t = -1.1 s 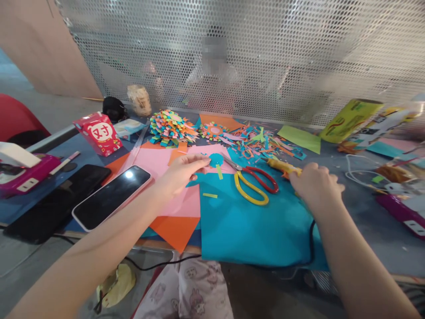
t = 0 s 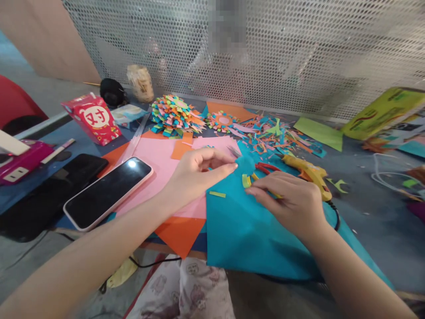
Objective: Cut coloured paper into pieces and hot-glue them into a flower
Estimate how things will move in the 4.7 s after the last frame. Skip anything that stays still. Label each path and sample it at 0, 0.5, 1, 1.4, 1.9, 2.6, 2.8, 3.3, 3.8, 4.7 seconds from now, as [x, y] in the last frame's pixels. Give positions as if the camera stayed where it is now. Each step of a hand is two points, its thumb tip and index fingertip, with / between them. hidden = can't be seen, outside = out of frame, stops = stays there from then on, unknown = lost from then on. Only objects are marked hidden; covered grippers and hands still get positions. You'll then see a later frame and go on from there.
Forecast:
teal and orange paper flower disc with green petal: [245, 166] [251, 171] [249, 167] [251, 165] [252, 169] [254, 171] [254, 171] [252, 168] [253, 168] [254, 185]
left hand: [238, 166]/[234, 165] [243, 171]/[240, 172] [247, 170]/[237, 169] [243, 169]/[237, 167] [241, 172]/[239, 170] [243, 175]/[242, 175] [243, 176]/[242, 176] [243, 174]/[239, 171] [238, 172]/[241, 174] [243, 177]/[246, 173]
right hand: [244, 185]/[248, 196] [247, 184]/[254, 200] [261, 181]/[254, 194] [244, 180]/[252, 193] [249, 179]/[255, 193] [251, 180]/[256, 193] [249, 180]/[256, 194] [249, 181]/[258, 195] [256, 178]/[259, 191] [256, 188]/[261, 205]

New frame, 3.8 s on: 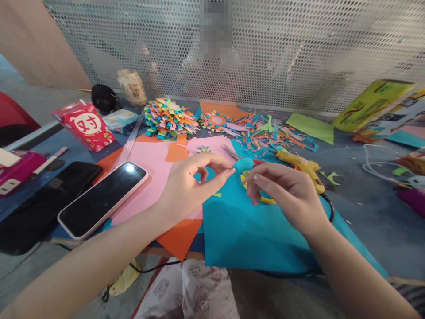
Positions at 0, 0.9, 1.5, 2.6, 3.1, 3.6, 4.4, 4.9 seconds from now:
teal and orange paper flower disc with green petal: [244, 166] [247, 182] [247, 185] [264, 157] [246, 166] [234, 181] [234, 183] [243, 174]
left hand: [230, 171]/[233, 173] [234, 176]/[237, 172] [233, 180]/[234, 179] [196, 128]/[194, 147] [191, 166]/[196, 167] [165, 184]/[172, 165] [197, 145]/[200, 140] [249, 112]/[250, 113]
right hand: [247, 176]/[251, 188] [249, 186]/[254, 202] [249, 186]/[250, 199] [264, 160]/[269, 172] [250, 167]/[251, 174] [238, 180]/[233, 186] [241, 182]/[238, 190] [248, 175]/[247, 181]

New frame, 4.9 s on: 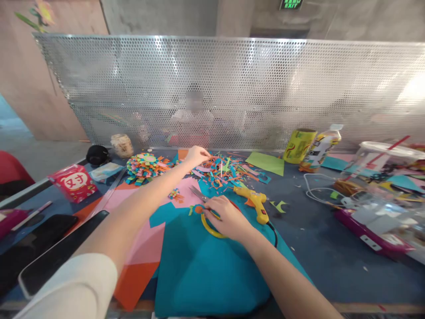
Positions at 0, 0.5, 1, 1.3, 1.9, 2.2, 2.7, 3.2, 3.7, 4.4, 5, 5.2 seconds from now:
yellow hot glue gun: [254, 199] [254, 199] [254, 199] [254, 199] [254, 199] [254, 199] [252, 196] [250, 193] [254, 181] [217, 185] stops
teal and orange paper flower disc with green petal: [199, 210] [201, 202] [194, 212] [192, 213] [192, 211] [197, 209] [186, 232] stops
small light green paper strip: [191, 211] [191, 211] [191, 211] [191, 211] [192, 210] [192, 209] [189, 204] [187, 197] [187, 198] [185, 196] stops
left hand: [207, 159]/[209, 159] [194, 176]/[196, 183] [190, 208]/[190, 201] [189, 209]/[188, 203] [192, 218]/[192, 207] [191, 216]/[195, 207] [191, 212]/[195, 209] [186, 203]/[187, 201] [187, 202]/[188, 202] [186, 199]/[184, 202] stops
right hand: [204, 211]/[203, 217] [205, 202]/[206, 211] [199, 210]/[202, 221] [198, 211]/[200, 223] [200, 209]/[203, 220] [204, 210]/[204, 217] [225, 199]/[227, 202] [244, 198]/[258, 199] [248, 190]/[266, 180] [223, 198]/[221, 193] [224, 199]/[220, 199] [225, 198]/[221, 203]

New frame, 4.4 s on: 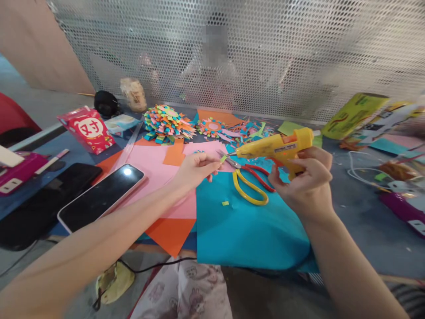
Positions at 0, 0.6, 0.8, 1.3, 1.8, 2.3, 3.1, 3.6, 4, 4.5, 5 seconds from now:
yellow hot glue gun: [282, 147] [281, 148] [280, 148] [281, 147] [282, 147] [292, 155] [290, 169] stops
teal and orange paper flower disc with green petal: [225, 198] [225, 198] [225, 198] [225, 198] [225, 198] [225, 198] [225, 198] [232, 191] [246, 182] stops
small light green paper strip: [223, 159] [222, 160] [223, 160] [222, 158] [223, 159] [223, 156] [224, 161] [224, 167] [228, 174] [232, 179] [233, 180]
left hand: [223, 163]/[221, 166] [225, 164]/[220, 165] [224, 164]/[222, 165] [224, 162]/[220, 164] [224, 163]/[221, 164] [223, 162]/[221, 161] [222, 164]/[223, 166] [222, 169]/[226, 171] [229, 178]/[233, 177] [234, 185]/[238, 184] [234, 185]/[240, 185]
right hand: [272, 166]/[286, 159] [274, 167]/[281, 166] [274, 167]/[276, 170] [276, 166]/[280, 171] [279, 168]/[279, 171] [280, 163]/[296, 156] [235, 206]/[228, 196] [238, 192]/[231, 196] [250, 180]/[247, 186] stops

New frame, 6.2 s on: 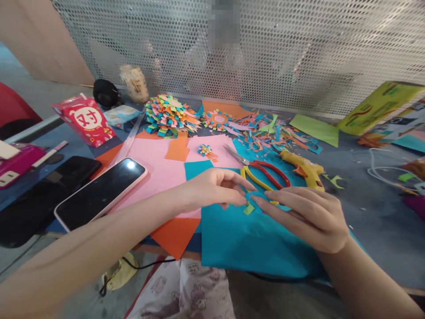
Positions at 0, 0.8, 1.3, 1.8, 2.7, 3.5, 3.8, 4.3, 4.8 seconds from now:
yellow hot glue gun: [305, 167] [305, 167] [303, 163] [311, 163] [303, 155] [299, 155] [303, 154] [297, 154] [295, 142]
teal and orange paper flower disc with green petal: [251, 197] [251, 199] [247, 173] [239, 161] [231, 156] [230, 155] [229, 155] [230, 155] [234, 154]
small light green paper strip: [240, 193] [238, 208] [238, 187] [234, 176] [236, 172] stops
left hand: [249, 203]/[253, 193] [250, 197]/[252, 194] [240, 176]/[239, 172] [232, 163]/[227, 163] [228, 155]/[223, 160] [227, 155]/[223, 160] [226, 154]/[223, 159] [226, 156]/[224, 161] [229, 154]/[225, 159]
right hand: [270, 204]/[250, 212] [269, 205]/[251, 209] [294, 159]/[317, 172] [302, 166]/[321, 170] [289, 167]/[307, 158] [290, 168]/[303, 157] [292, 167]/[305, 157] [289, 168]/[303, 156] [291, 161]/[303, 150]

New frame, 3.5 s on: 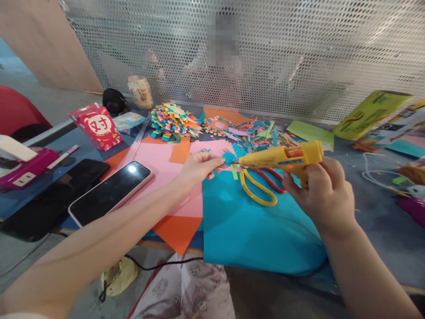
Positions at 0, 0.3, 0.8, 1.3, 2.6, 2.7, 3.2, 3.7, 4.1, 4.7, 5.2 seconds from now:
yellow hot glue gun: [292, 159] [296, 157] [291, 158] [290, 147] [327, 169] stops
teal and orange paper flower disc with green petal: [230, 159] [229, 158] [230, 159] [232, 157] [257, 170] [261, 172] [254, 179] [257, 180] [262, 185] [268, 186] [261, 189]
small light green paper strip: [235, 174] [234, 172] [236, 172] [237, 172] [257, 157] [254, 159] [252, 167] [253, 172] [254, 191] [256, 192] [253, 185]
left hand: [227, 158]/[224, 163] [226, 158]/[223, 163] [226, 160]/[224, 164] [229, 158]/[225, 162] [233, 170]/[242, 155] [241, 181]/[257, 172] [242, 178]/[257, 164] [243, 180]/[258, 166] [254, 191]/[256, 191] [253, 190]/[265, 189] [249, 185]/[265, 171]
right hand: [285, 171]/[296, 161] [287, 170]/[298, 161] [284, 170]/[296, 159] [287, 165]/[298, 155] [263, 173]/[266, 177] [261, 176]/[265, 180] [260, 178]/[264, 184] [263, 179]/[267, 187] [267, 188]/[266, 196] [270, 190]/[268, 201] [264, 190]/[267, 198]

